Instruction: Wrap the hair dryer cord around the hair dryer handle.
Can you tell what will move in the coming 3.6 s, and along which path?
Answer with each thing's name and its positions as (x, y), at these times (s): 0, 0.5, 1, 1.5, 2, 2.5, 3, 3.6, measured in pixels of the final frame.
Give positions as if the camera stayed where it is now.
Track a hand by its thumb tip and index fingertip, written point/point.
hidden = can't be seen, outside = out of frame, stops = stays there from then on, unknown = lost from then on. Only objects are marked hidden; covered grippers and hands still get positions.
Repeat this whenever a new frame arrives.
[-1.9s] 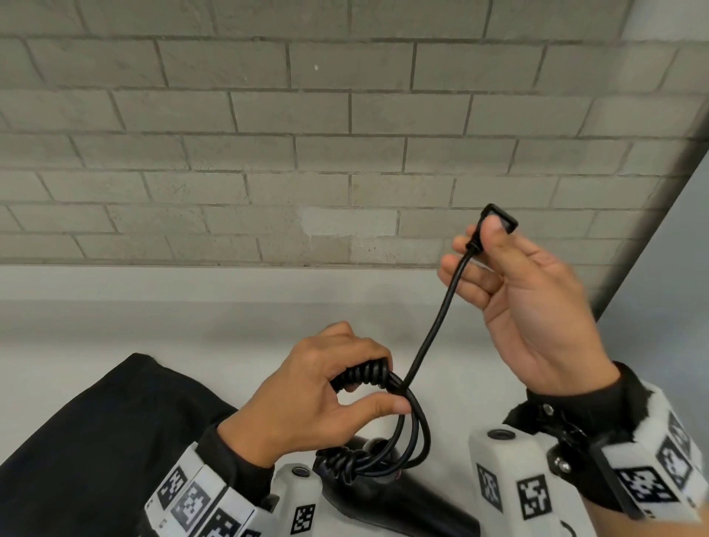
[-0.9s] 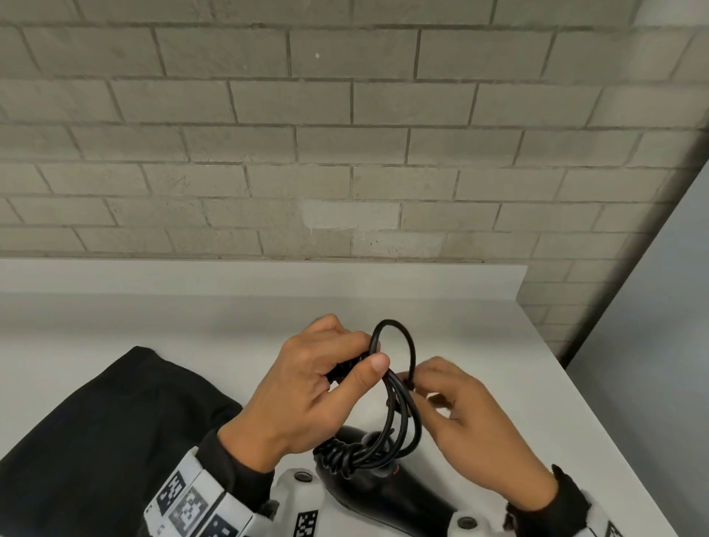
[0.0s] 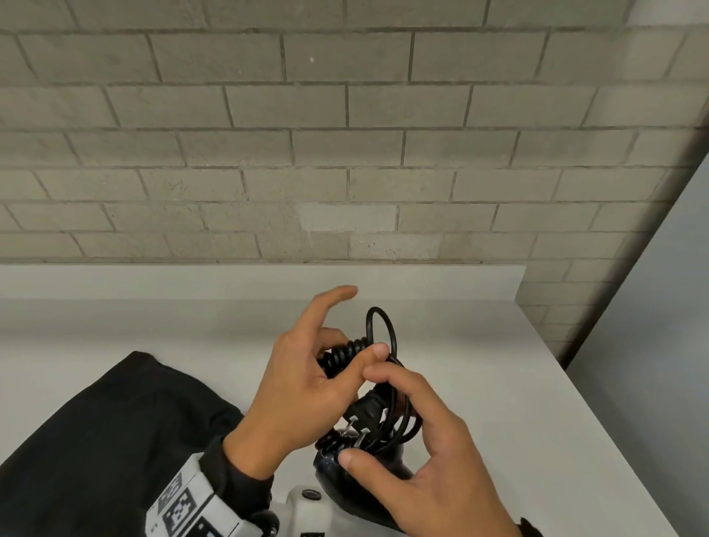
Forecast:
black hair dryer with cord: (357, 485) (375, 488) (374, 493) (375, 495) (377, 494) (375, 490) (375, 491) (369, 489)
left hand: (387, 349)/(372, 293) (387, 358)/(384, 323) (408, 406)/(384, 331) (417, 396)/(412, 362) (412, 384)/(412, 354) (403, 370)/(402, 370) (406, 358)/(406, 347) (397, 346)/(388, 348)
right hand: (344, 468)/(357, 387) (395, 401)/(390, 365) (451, 292)/(423, 316) (484, 264)/(450, 280) (500, 255)/(470, 269) (421, 364)/(388, 382) (390, 386)/(369, 380) (355, 440)/(410, 375)

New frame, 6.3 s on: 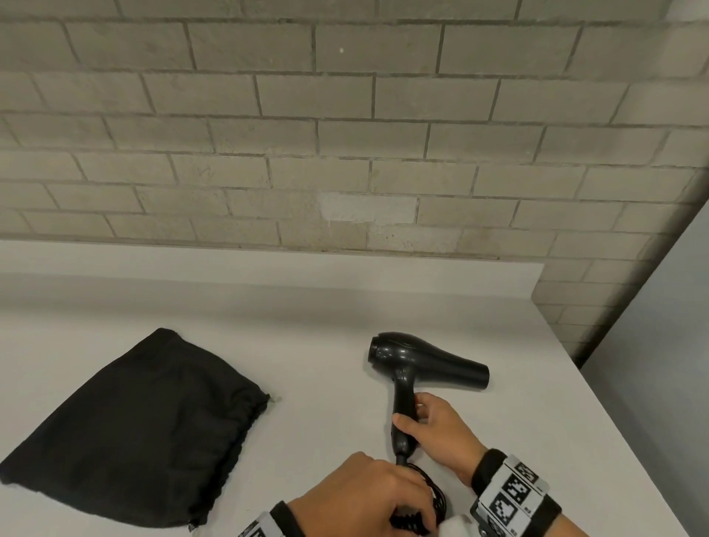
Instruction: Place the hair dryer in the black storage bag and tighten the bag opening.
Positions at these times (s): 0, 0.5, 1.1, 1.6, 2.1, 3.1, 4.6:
black hair dryer with cord: hidden (408, 361) (408, 361) (408, 361) (408, 361) (424, 356) hidden
black drawstring storage bag: (146, 434) (146, 434) (137, 414) (236, 369) (278, 366) (289, 377) (313, 369)

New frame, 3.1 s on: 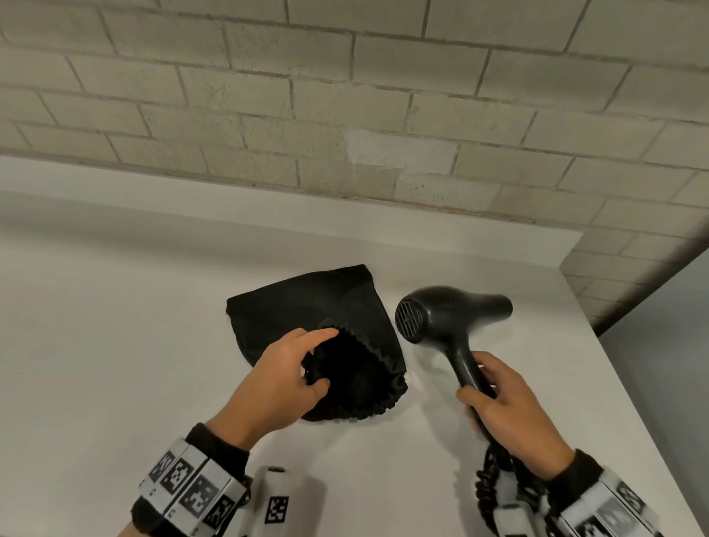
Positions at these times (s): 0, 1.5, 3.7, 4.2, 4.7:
black drawstring storage bag: (321, 334) (349, 327) (349, 351) (349, 366) (350, 374)
left hand: (331, 378)/(336, 325) (346, 414)/(369, 369) (327, 462)/(377, 464) (307, 458)/(298, 424) (291, 497)/(292, 458)
right hand: (458, 384)/(454, 364) (362, 393)/(374, 372) (342, 401)/(340, 381) (354, 470)/(354, 435) (410, 459)/(419, 426)

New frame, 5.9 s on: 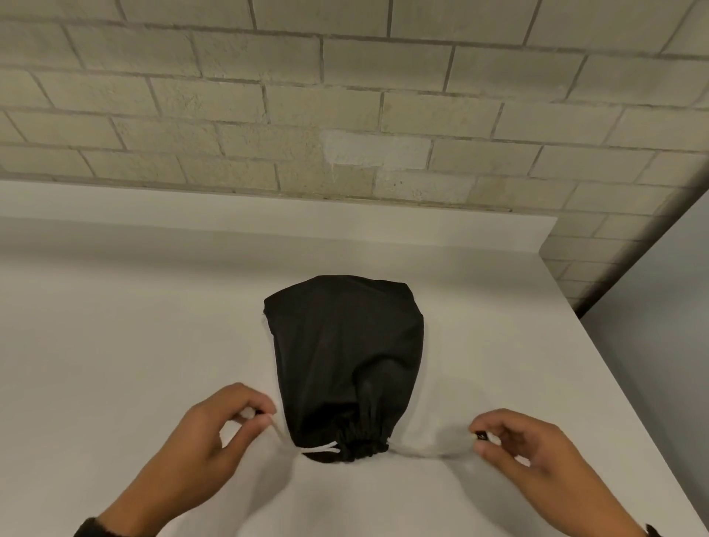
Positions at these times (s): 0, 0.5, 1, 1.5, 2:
black drawstring storage bag: (346, 360) (347, 353) (350, 349) (317, 277) (298, 256)
left hand: (267, 421)/(276, 423) (336, 358)/(317, 339) (349, 392)/(341, 364) (309, 310)/(306, 289) (289, 283)/(280, 273)
right hand: (473, 453)/(470, 449) (373, 368)/(374, 359) (344, 374)/(348, 359) (307, 295)/(318, 275) (287, 269)/(302, 260)

